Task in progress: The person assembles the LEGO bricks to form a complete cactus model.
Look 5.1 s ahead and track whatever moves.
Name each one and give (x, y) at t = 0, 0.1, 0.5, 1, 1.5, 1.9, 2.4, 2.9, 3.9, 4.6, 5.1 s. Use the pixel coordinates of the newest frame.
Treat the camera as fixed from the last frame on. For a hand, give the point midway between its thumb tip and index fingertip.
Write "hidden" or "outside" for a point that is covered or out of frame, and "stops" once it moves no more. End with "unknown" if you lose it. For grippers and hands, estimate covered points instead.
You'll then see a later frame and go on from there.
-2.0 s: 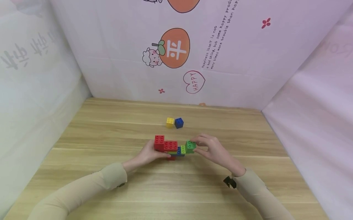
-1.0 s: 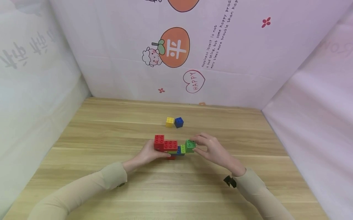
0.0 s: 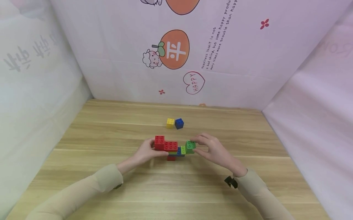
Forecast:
blue square LEGO brick: (179, 124) (179, 124) (179, 124) (179, 124) (179, 124) (179, 123) (179, 124) (180, 126) (178, 128) (176, 136) (174, 140)
right hand: (195, 146) (195, 145) (195, 135) (190, 125) (187, 121) (185, 121) (185, 124) (185, 126) (184, 130) (182, 138) (180, 141)

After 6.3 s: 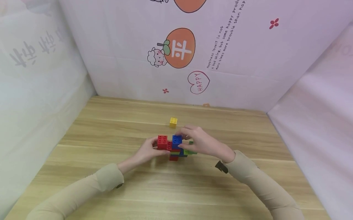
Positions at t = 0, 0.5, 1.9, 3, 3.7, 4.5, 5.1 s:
right hand: (180, 142) (180, 143) (180, 144) (180, 143) (183, 137) (184, 121) (180, 120)

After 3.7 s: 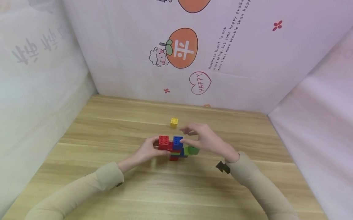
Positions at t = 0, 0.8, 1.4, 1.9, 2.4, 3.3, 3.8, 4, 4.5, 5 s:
yellow square LEGO brick: (174, 123) (174, 123) (174, 123) (175, 122) (178, 121) (183, 122) (185, 125) (185, 128) (184, 135) (183, 137)
right hand: (184, 137) (186, 121) (181, 121) (179, 123) (182, 121) (187, 124) (188, 127) (188, 130) (187, 136) (186, 138)

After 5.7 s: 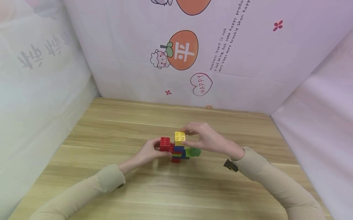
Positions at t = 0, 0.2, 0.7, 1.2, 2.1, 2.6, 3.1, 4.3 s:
left hand: (173, 148) (173, 148) (173, 148) (173, 148) (173, 148) (174, 148) (173, 148) (168, 142)
right hand: (184, 139) (184, 140) (184, 140) (185, 141) (185, 140) (185, 139) (195, 145) (200, 147)

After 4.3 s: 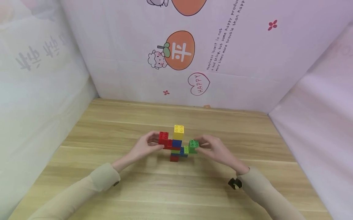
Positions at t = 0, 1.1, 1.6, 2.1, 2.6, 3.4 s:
blue square LEGO brick: (177, 143) (178, 132) stops
yellow square LEGO brick: (179, 132) (180, 121) (179, 118) (178, 119) stops
multicolored LEGO cactus model: (176, 149) (178, 142) stops
left hand: (166, 141) (168, 130) (168, 128) (169, 129) stops
right hand: (198, 145) (198, 136) stops

